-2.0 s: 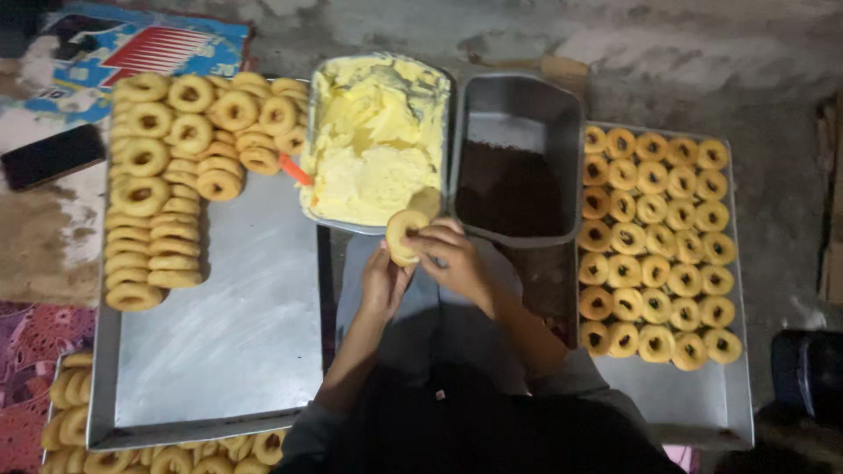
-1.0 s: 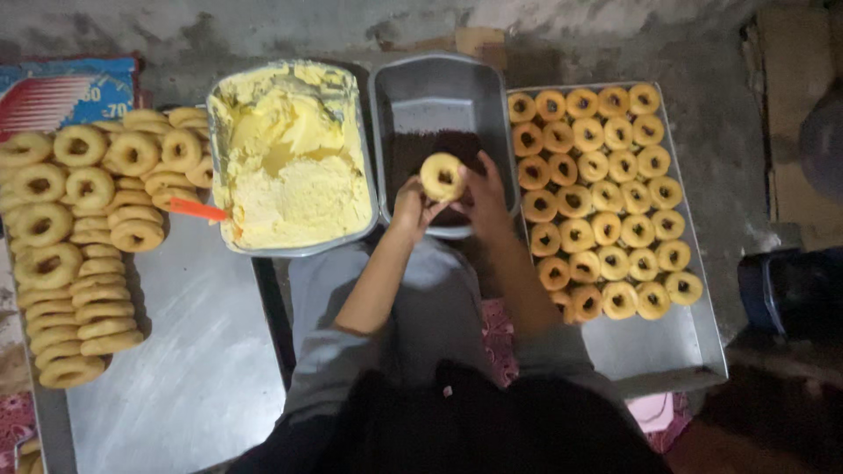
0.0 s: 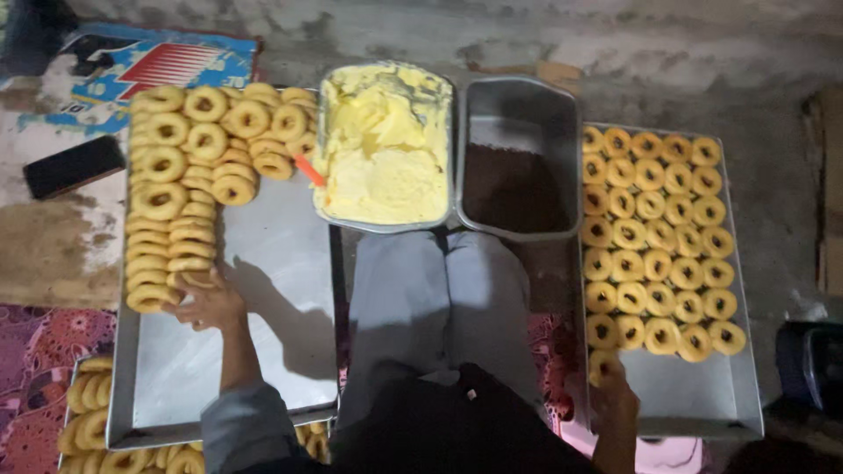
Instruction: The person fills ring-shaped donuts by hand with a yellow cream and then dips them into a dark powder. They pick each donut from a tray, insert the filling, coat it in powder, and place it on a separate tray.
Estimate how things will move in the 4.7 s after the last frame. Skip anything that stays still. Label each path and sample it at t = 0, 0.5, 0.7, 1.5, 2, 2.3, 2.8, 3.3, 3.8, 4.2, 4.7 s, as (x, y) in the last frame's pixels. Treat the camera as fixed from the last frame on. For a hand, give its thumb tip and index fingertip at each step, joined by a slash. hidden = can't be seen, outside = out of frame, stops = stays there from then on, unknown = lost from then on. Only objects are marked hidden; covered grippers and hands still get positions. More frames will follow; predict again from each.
golden ring donut: (191, 279) (263, 286) (375, 269) (394, 188) (395, 191) (413, 224) (533, 209) (519, 176) (584, 231) (638, 405) (620, 416)
golden ring donut: (190, 265) (258, 296) (373, 294) (361, 246) (372, 245) (379, 241) (503, 207) (494, 200) (576, 238) (641, 415) hidden
left hand: (211, 260)/(166, 277) (261, 283)/(235, 300) (370, 288)/(354, 284) (332, 246)/(356, 233) (345, 243)/(364, 234) (358, 236)/(375, 224) (498, 208)/(495, 198) (484, 194)/(496, 185) (483, 195)/(479, 186) (196, 305)/(170, 322) (183, 287)/(148, 307)
right hand: (593, 370)/(617, 356) (475, 280)/(475, 287) (385, 271)/(386, 250) (389, 215)/(384, 201) (384, 211)/(380, 199) (409, 249)/(407, 232) (538, 208)/(538, 207) (529, 195)/(534, 180) (602, 244)/(595, 234) (638, 397)/(630, 382) (635, 357)/(659, 349)

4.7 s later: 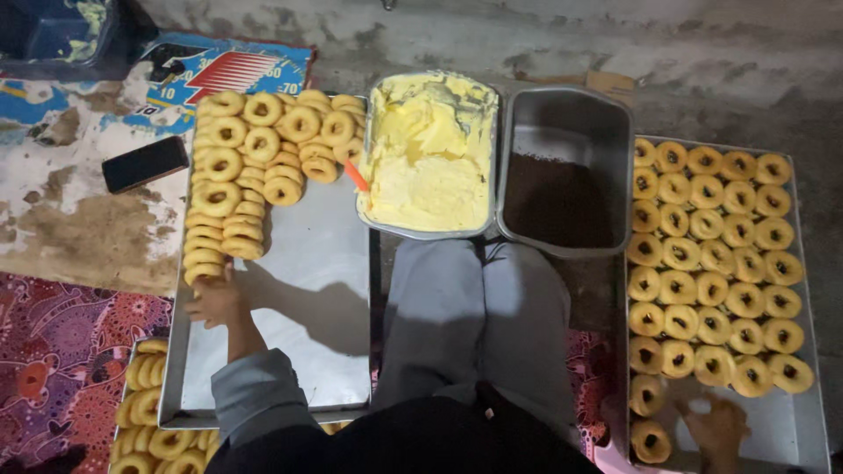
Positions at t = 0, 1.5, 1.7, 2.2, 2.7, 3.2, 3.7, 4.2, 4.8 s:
golden ring donut: (205, 276) (422, 237) (407, 190) (415, 199) (417, 226) (513, 239) (582, 222) (583, 204) (727, 379)
golden ring donut: (203, 261) (322, 267) (368, 252) (385, 243) (405, 236) (501, 226) (578, 218) (569, 216) (731, 386)
left hand: (226, 267)/(194, 282) (311, 263)/(333, 262) (348, 259)/(370, 246) (366, 247)/(382, 234) (388, 236)/(401, 224) (473, 238)/(485, 228) (553, 232)/(548, 227) (545, 212)/(562, 206) (456, 239)/(454, 222)
right hand: (670, 381)/(698, 375) (428, 242)/(428, 225) (409, 208)/(403, 193) (408, 217)/(402, 207) (427, 252)/(421, 239) (510, 259)/(509, 244) (589, 219)/(592, 216) (594, 218)/(604, 200) (736, 390)/(731, 381)

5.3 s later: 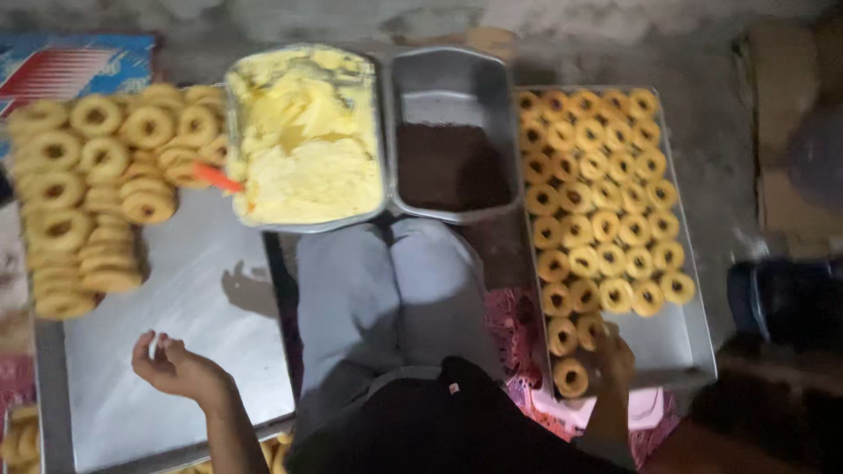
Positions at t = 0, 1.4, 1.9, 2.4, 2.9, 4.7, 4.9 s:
bunch of golden ring donuts: (76, 204) (80, 219) (158, 275) (183, 292) (183, 292) hidden hidden
bunch of golden ring donuts: (63, 126) (63, 126) (63, 126) (52, 149) (77, 157) (164, 265) (164, 265)
left hand: (173, 344)/(148, 338) (79, 176)/(19, 171) (176, 286)/(143, 264) (60, 118)/(5, 94) (106, 147)/(76, 127) (277, 301)/(252, 284) (278, 304)/(252, 290)
right hand: (595, 327)/(601, 334) (530, 262)/(551, 252) (505, 241)/(511, 234) (504, 243)/(509, 240) (498, 252)/(501, 253) (482, 278)/(483, 273) (376, 298)/(372, 282)

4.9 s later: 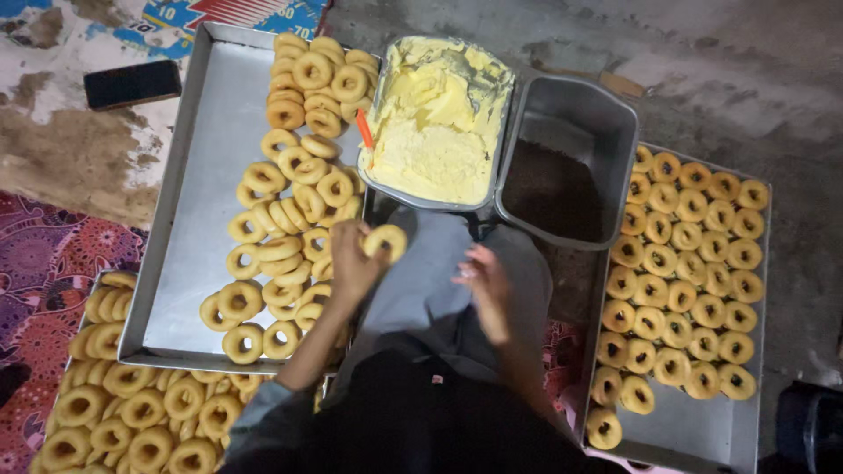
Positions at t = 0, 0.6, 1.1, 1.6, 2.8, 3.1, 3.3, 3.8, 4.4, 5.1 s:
golden ring donut: (385, 244) (417, 238) (391, 192) (401, 178) (599, 181) (602, 166) (593, 159) (723, 329) (677, 389) (672, 380)
golden ring donut: hidden (408, 241) (386, 224) (393, 215) (556, 192) (543, 184) (543, 188) (696, 340) (667, 396) hidden
left hand: (385, 249)/(369, 229) (388, 216)/(399, 210) (363, 205)/(391, 198) (367, 211)/(391, 198) (547, 202)/(548, 188) (531, 182)/(540, 182) (538, 181)/(551, 179) (457, 197)/(458, 185) (315, 235)/(306, 229) (379, 233)/(384, 213)
right hand: (474, 273)/(473, 258) (422, 246)/(424, 233) (409, 211)/(401, 200) (409, 201)/(404, 189) (591, 197)/(589, 192) (589, 193)/(593, 183) (584, 181)/(598, 168) (713, 341)/(710, 329) (675, 376)/(703, 396) (473, 244)/(480, 218)

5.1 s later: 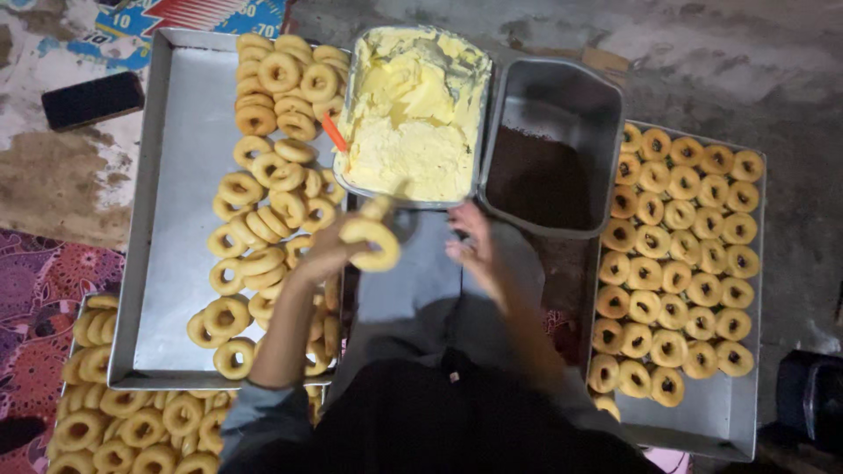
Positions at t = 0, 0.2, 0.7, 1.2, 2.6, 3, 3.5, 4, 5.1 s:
golden ring donut: (375, 211) (418, 233) (420, 176) (420, 175) (399, 203) (438, 205) (478, 208) (445, 243) (589, 182)
golden ring donut: (370, 245) (395, 267) (375, 237) (382, 229) (385, 228) (387, 228) (415, 241) (416, 249) (529, 178)
left hand: (365, 250)/(369, 229) (393, 265)/(397, 247) (354, 233)/(373, 230) (349, 226)/(376, 215) (364, 225)/(385, 213) (358, 224)/(383, 214) (381, 231)/(413, 224) (393, 234)/(421, 227) (525, 176)/(526, 179)
right hand: (462, 256)/(468, 229) (412, 239)/(410, 225) (421, 195)/(418, 178) (413, 199)/(406, 187) (406, 218)/(394, 209) (439, 227)/(430, 215) (489, 216)/(480, 195) (447, 260)/(446, 240) (590, 192)/(584, 184)

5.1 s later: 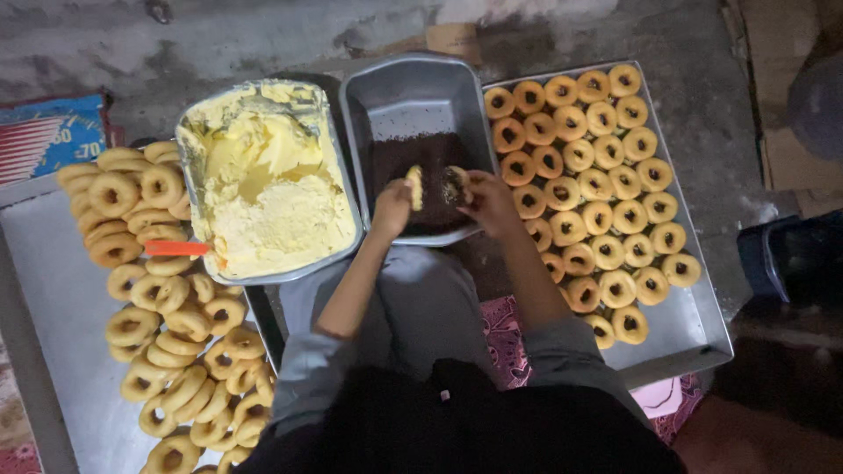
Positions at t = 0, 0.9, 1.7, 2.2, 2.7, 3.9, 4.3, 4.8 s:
golden ring donut: (454, 186) (625, 295) (618, 389) (598, 407) (598, 407) hidden hidden hidden
golden ring donut: (415, 187) (610, 294) (615, 385) hidden hidden hidden hidden hidden
golden ring donut: hidden hidden hidden (212, 317) (251, 324) (258, 261) (248, 289) (269, 244)
golden ring donut: hidden hidden hidden hidden (246, 336) (264, 327) (259, 303) (269, 297)
left hand: (409, 186)/(413, 188) (420, 205)/(395, 178) (221, 346)/(212, 336) (220, 344)/(205, 329) (246, 323)/(250, 321) (231, 322)/(249, 313) (233, 306)/(250, 285) (239, 301)/(255, 285)
right hand: (471, 184)/(464, 178) (629, 294)/(630, 281) (614, 371)/(609, 345) (647, 332)/(650, 326) (354, 319)/(344, 292) (268, 283)/(254, 275) (267, 290)/(252, 285) (271, 278)/(256, 271)

